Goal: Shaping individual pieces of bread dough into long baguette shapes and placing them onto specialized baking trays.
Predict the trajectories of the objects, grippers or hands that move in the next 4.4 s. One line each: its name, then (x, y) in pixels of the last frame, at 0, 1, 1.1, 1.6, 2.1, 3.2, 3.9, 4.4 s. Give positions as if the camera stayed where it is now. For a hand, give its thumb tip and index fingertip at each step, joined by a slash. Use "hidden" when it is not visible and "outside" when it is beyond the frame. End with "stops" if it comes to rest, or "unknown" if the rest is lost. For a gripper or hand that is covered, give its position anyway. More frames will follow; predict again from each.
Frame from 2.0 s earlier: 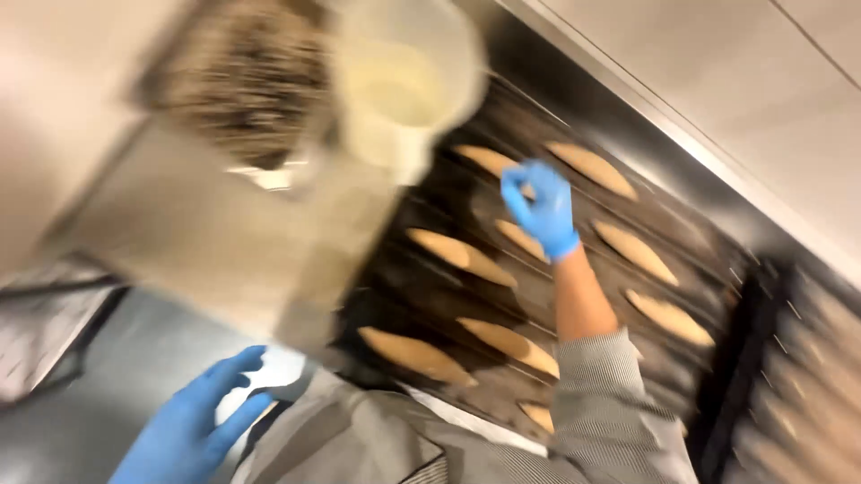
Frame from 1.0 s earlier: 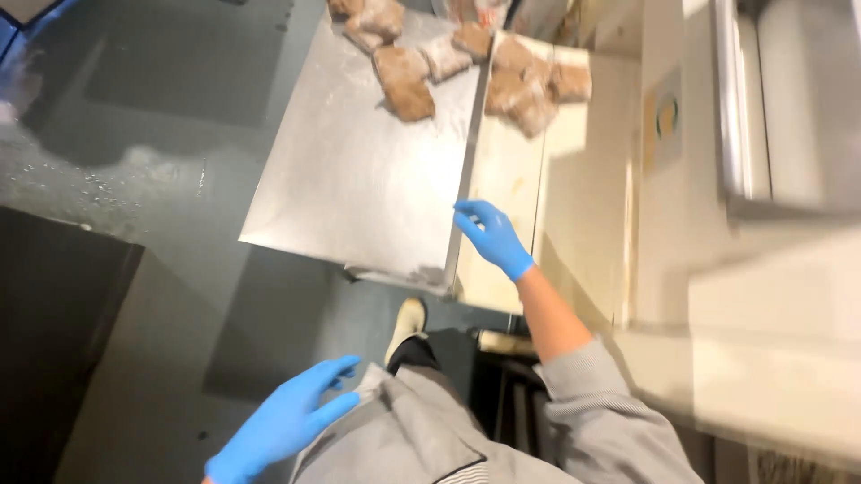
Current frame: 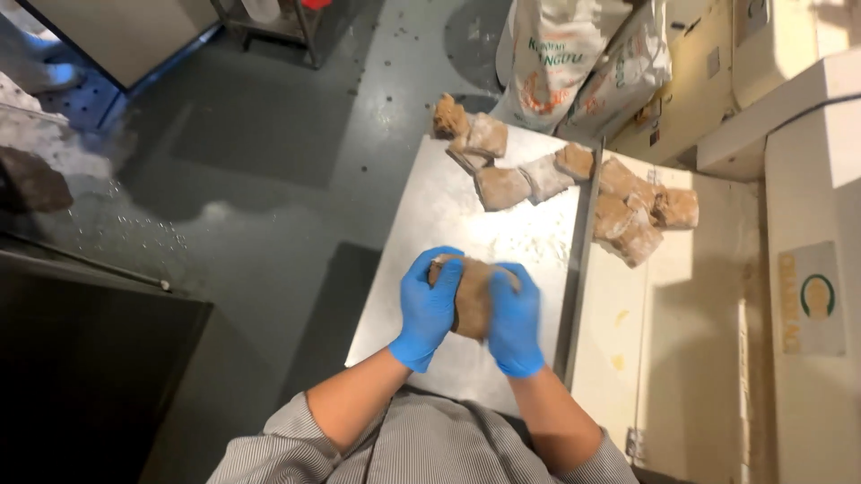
brown dough piece: (471, 296) (521, 319) (538, 318) outside (641, 268) stops
brown dough piece: (502, 187) (502, 187) (502, 187) (502, 187) (513, 187) (532, 342) (562, 350) (593, 303)
left hand: (444, 262)/(446, 251) (536, 322)/(532, 291) (558, 324)/(555, 303) (492, 199)/(477, 169) (502, 189)/(501, 165) (476, 272)/(489, 280) (576, 387)/(584, 299) (575, 317)/(563, 282)
right hand: (498, 283)/(493, 279) (579, 334)/(559, 321) (589, 330)/(571, 315) outside outside (581, 358)/(576, 362) (580, 338)/(570, 327) (609, 310)/(602, 298)

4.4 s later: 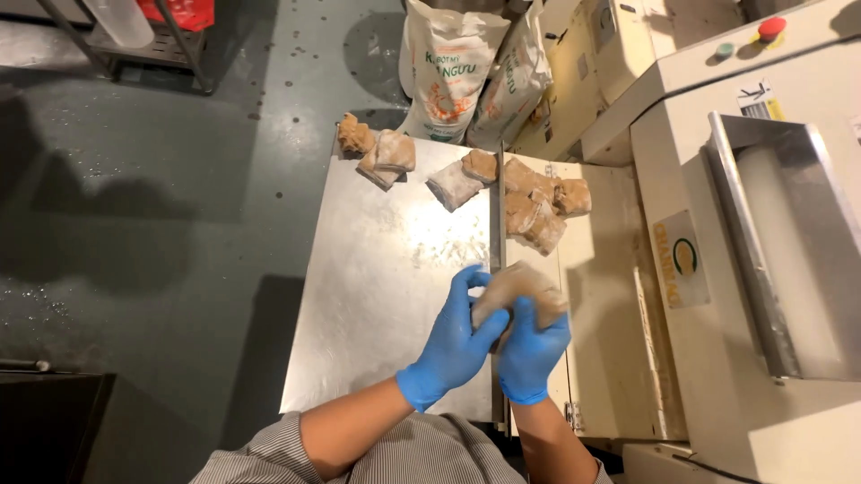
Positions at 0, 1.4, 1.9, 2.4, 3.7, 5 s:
brown dough piece: (554, 252) (554, 252) (554, 252) (554, 252) (433, 283) (420, 326)
brown dough piece: (518, 293) (529, 247) stops
brown dough piece: (354, 133) (457, 194) (531, 297) (532, 336) (391, 215) (384, 167)
left hand: (503, 311)/(489, 279) (452, 205)/(448, 185) (532, 301)/(516, 271) (531, 325)/(523, 303) (429, 244)/(425, 232) (387, 166)/(385, 168)
right hand: (532, 297)/(525, 286) (623, 287)/(641, 253) (551, 310)/(574, 299) (548, 345)/(544, 322) (428, 272)/(437, 265) (425, 334)/(438, 308)

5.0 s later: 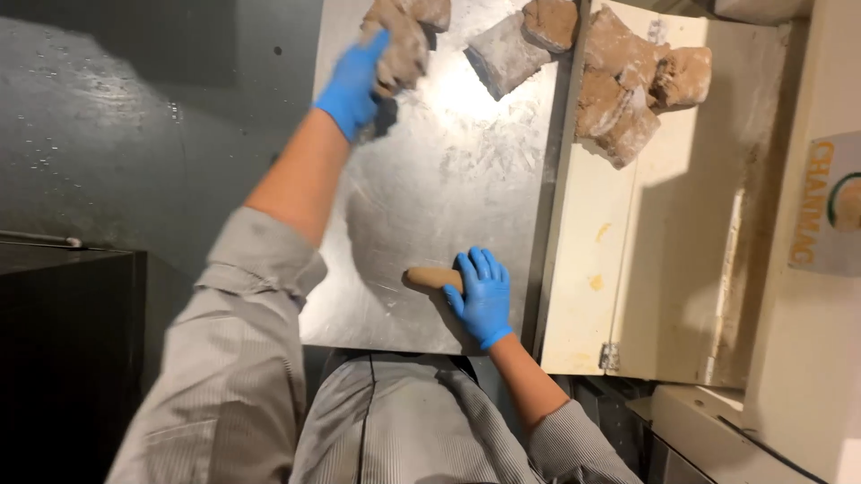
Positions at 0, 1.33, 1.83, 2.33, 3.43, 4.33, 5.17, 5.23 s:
brown dough piece: (439, 280) (469, 295) (469, 295) (457, 287) (451, 327) outside outside outside
brown dough piece: (397, 47) outside hidden hidden hidden hidden hidden hidden
left hand: (401, 46)/(400, 47) (512, 288)/(509, 225) (466, 230)/(455, 199) (451, 264)/(436, 226) (411, 357)/(435, 317) outside outside outside
right hand: (445, 287)/(462, 257) outside (568, 236)/(585, 207) (464, 272)/(501, 246) (449, 335)/(472, 295) outside outside outside

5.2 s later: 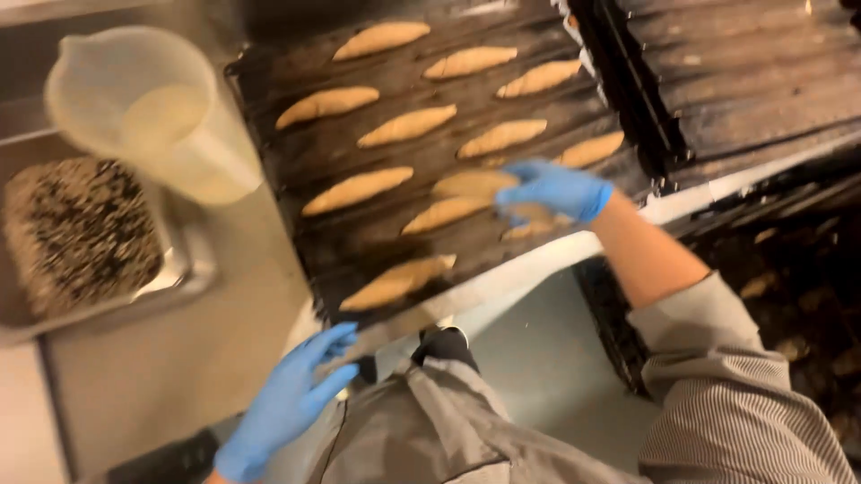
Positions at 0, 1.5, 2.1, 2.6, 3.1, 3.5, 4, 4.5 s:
brown dough piece: (480, 184) (510, 4) stops
dark grooved baguette tray: (444, 155) (436, 149) (469, 144) (455, 121) (449, 142) (451, 146) (448, 145) (464, 150)
left hand: (352, 373)/(347, 331) (345, 53)/(326, 65) unknown
right hand: (498, 201)/(483, 189) (445, 287)/(439, 310) (482, 272)/(468, 269) (474, 281)/(457, 290) (474, 286)/(461, 287) (475, 291)/(459, 296) (473, 289)/(464, 294) (468, 360)/(462, 349)

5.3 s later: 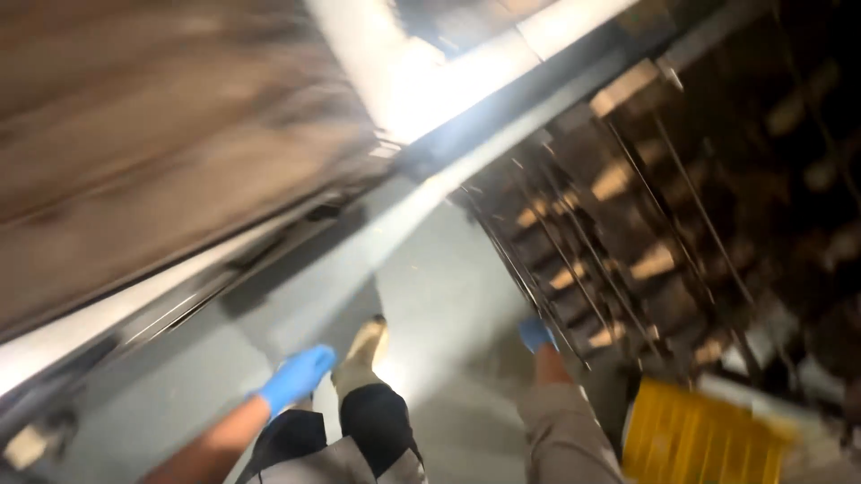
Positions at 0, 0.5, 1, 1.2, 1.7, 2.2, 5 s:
left hand: (334, 359)/(335, 360) outside outside outside outside outside outside
right hand: (525, 319)/(522, 316) (411, 405)/(409, 396) outside outside unknown

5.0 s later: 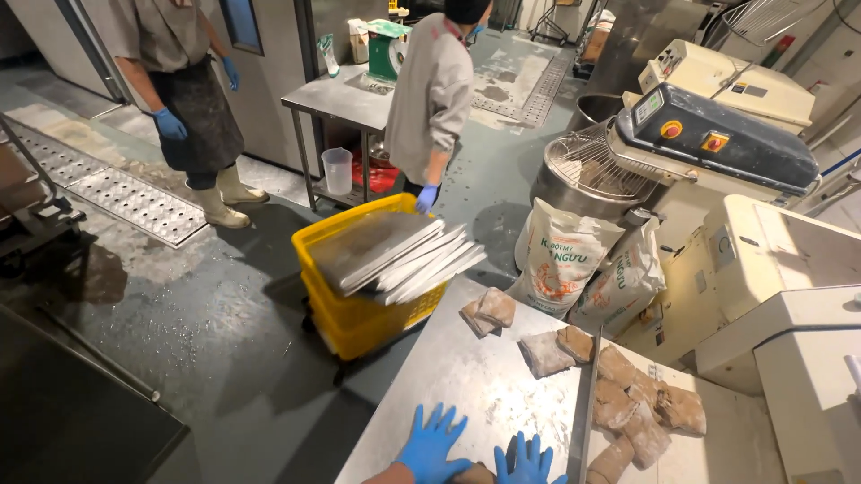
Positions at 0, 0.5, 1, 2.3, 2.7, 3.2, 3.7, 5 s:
brown dough piece: (609, 461) (609, 461) (609, 461) (609, 461) (609, 461) (609, 461) (609, 461) outside
brown dough piece: (474, 476) outside outside hidden hidden hidden hidden hidden
left hand: (466, 465)/(466, 422) outside/(462, 456) outside unknown

